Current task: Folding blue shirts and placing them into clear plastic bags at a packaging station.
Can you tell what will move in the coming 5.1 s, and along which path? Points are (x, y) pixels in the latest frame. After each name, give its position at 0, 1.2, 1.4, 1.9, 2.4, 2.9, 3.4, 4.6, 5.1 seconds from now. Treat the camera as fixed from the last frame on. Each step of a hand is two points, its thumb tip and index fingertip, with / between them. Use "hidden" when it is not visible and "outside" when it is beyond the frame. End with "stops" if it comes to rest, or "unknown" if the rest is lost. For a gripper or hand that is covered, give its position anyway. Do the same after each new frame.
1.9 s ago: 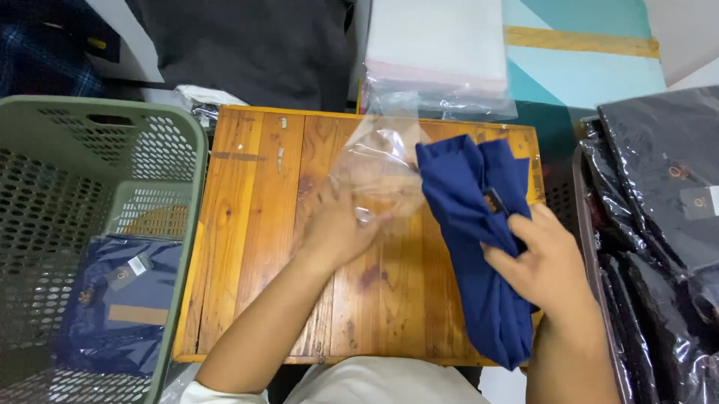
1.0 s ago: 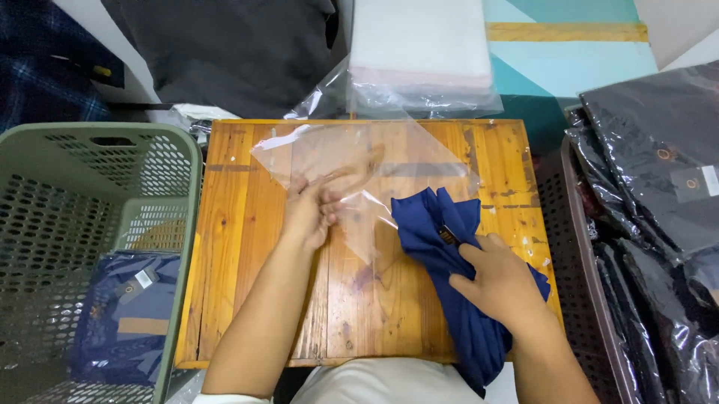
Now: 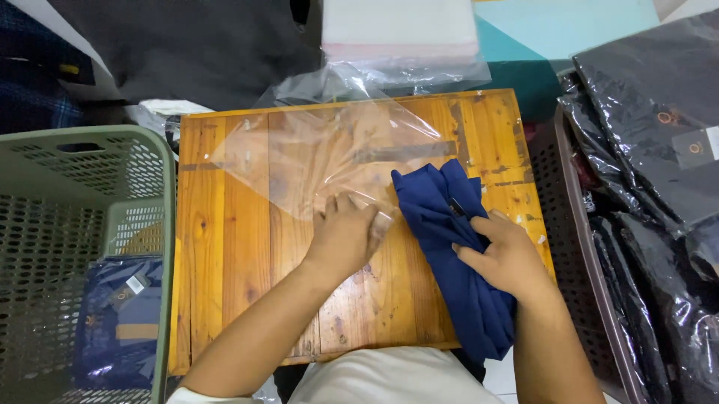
folded navy blue shirt: (458, 252) (426, 258) (419, 247) (416, 253) (402, 244) (380, 232) (361, 240) (367, 240) (375, 243)
clear plastic bag: (328, 151) (304, 145) (304, 140) (297, 141) (299, 141) (317, 154) (319, 150) (324, 154) (342, 164)
left hand: (381, 238)/(374, 213) (340, 215)/(346, 195) (337, 215)/(342, 193) (333, 215)/(339, 195) (332, 216)/(339, 197) (340, 235)/(352, 215) (333, 229)/(346, 213) (374, 242)/(358, 202) (307, 216)/(285, 208)
right hand: (460, 245)/(471, 251) (420, 256)/(432, 252) (417, 236)/(425, 236) (400, 232)/(399, 231) (390, 226)/(392, 222) (349, 227)/(364, 208) (379, 182)/(380, 160) (410, 215)/(413, 196) (429, 223)/(437, 225)

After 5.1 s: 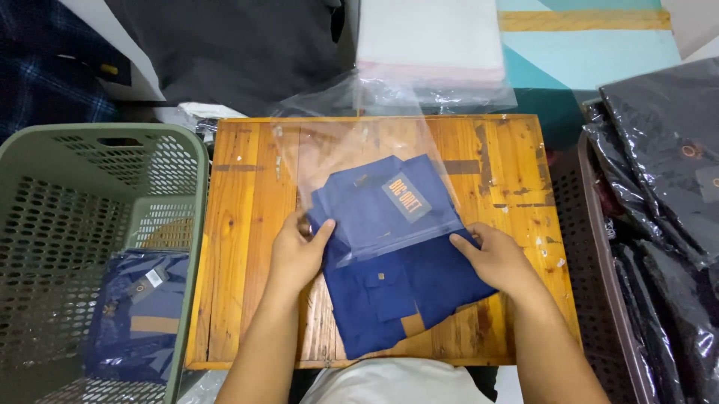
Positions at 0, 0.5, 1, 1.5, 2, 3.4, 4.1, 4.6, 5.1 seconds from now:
folded navy blue shirt: (395, 252) (395, 251) (394, 247) (395, 248) (394, 249) (404, 255) (412, 277) (413, 269) (403, 257)
clear plastic bag: (368, 174) (375, 172) (374, 174) (373, 173) (377, 175) (400, 188) (407, 221) (409, 232) (401, 216)
left hand: (331, 222)/(309, 213) (355, 270)/(340, 233) (331, 241)/(336, 235) (340, 254)/(335, 235) (326, 217)/(306, 207) (345, 210)/(331, 185) (354, 266)/(342, 240) (355, 278)/(331, 244) (347, 284)/(340, 246)
right hand: (451, 237)/(457, 239) (386, 277)/(395, 285) (342, 249)/(337, 205) (327, 238)/(322, 205) (373, 297)/(353, 264) (450, 198)/(455, 183) (466, 254)/(467, 229) (490, 267)/(470, 246) (465, 278)/(463, 238)

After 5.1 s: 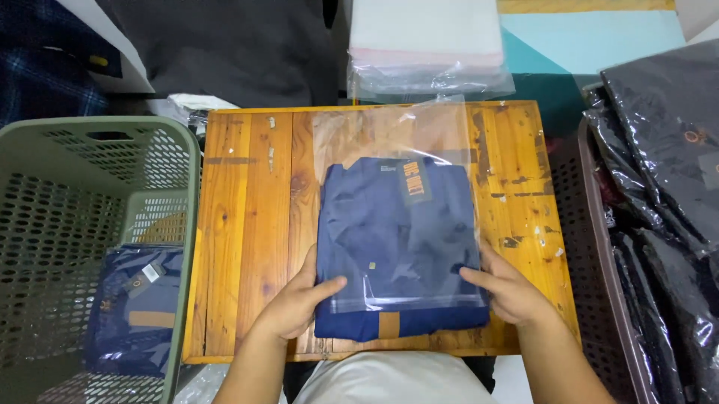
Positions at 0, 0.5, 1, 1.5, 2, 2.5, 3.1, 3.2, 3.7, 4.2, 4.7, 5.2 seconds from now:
folded navy blue shirt: (399, 249) (393, 219) (391, 218) (389, 213) (388, 213) (390, 211) (393, 210) (394, 210) (396, 212) (395, 206) (392, 194) (389, 198)
clear plastic bag: (397, 208) (390, 186) (388, 182) (388, 180) (388, 181) (390, 183) (393, 182) (395, 181) (396, 185) (395, 182) (391, 178) (390, 177)
left hand: (343, 277)/(336, 239) (338, 266)/(302, 224) (334, 281)/(313, 234) (320, 268)/(313, 237) (413, 311)/(435, 285) (447, 285)/(454, 250) (443, 265)/(447, 231) (446, 272)/(454, 239) (439, 281)/(449, 256) (476, 244)/(480, 247) (473, 243)/(480, 243) (478, 248)/(485, 246)
right hand: (461, 270)/(460, 230) (475, 246)/(507, 211) (443, 297)/(471, 233) (436, 265)/(475, 233) (462, 257)/(462, 254) (478, 249)/(472, 242) (448, 260)/(448, 249) (449, 266)/(450, 252) (441, 274)/(440, 250) (432, 261)/(443, 244) (452, 239)/(445, 229) (468, 251)/(468, 253)

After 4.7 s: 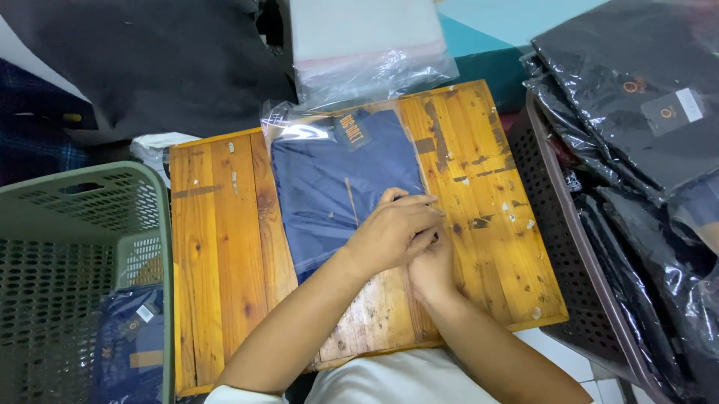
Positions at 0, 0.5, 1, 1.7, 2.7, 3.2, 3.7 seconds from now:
folded navy blue shirt: (351, 195) (350, 199) (352, 201) (346, 200) (342, 181) (339, 177) (352, 217)
clear plastic bag: (346, 180) (347, 179) (349, 183) (342, 182) (340, 174) (339, 177) (351, 213)
left hand: (435, 230)/(441, 228) (440, 233)/(447, 230) (290, 230)/(266, 209) (292, 218)/(295, 221) (291, 219)/(301, 217) (304, 224)/(297, 217) (305, 260)/(299, 244)
right hand: (417, 228)/(411, 219) (438, 238)/(439, 239) (365, 302)/(357, 277) (342, 282)/(318, 261) (332, 258)/(316, 226) (344, 255)/(340, 200) (349, 303)/(349, 255)

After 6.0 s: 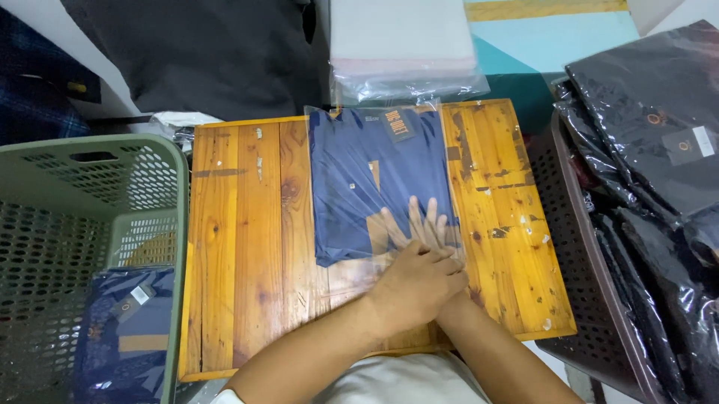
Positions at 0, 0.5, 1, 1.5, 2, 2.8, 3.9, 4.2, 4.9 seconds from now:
left hand: (464, 274)/(460, 276) (410, 260)/(431, 226) (452, 250)/(443, 224) (394, 247)/(409, 209) (426, 290)/(437, 267) (374, 286)/(399, 257) (339, 232)/(326, 206) (331, 200)/(321, 216) (315, 201)/(312, 212)
right hand: (435, 290)/(437, 261) (440, 282)/(443, 252) (398, 235)/(402, 203) (412, 235)/(425, 214) (416, 247)/(420, 216) (367, 249)/(360, 209) (361, 254)/(379, 204) (400, 298)/(392, 262) (449, 195)/(453, 178)

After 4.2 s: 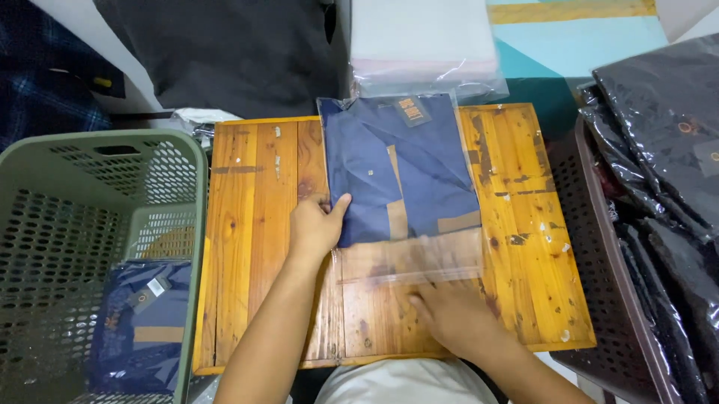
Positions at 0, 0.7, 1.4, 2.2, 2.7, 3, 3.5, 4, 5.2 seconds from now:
folded navy blue shirt: (399, 169) (396, 182) (386, 213) (392, 217) (389, 215) (387, 207) stops
clear plastic bag: (401, 189) (399, 201) (387, 238) (394, 239) (392, 237) (390, 228) stops
left hand: (346, 195)/(335, 211) (329, 197)/(326, 208) (386, 179)/(374, 151) (348, 169)/(341, 150) (328, 160)/(320, 162) (317, 149)/(320, 143) (313, 152)/(315, 138) (378, 196)/(358, 168) (403, 273)/(403, 256)
right hand: (413, 297)/(406, 260) (465, 194)/(469, 178) (387, 180)/(394, 152) (453, 144)/(463, 137) (440, 136)/(448, 133) (439, 124)/(443, 119) (453, 117)/(446, 117) (410, 195)/(410, 161) (425, 236)/(426, 214)

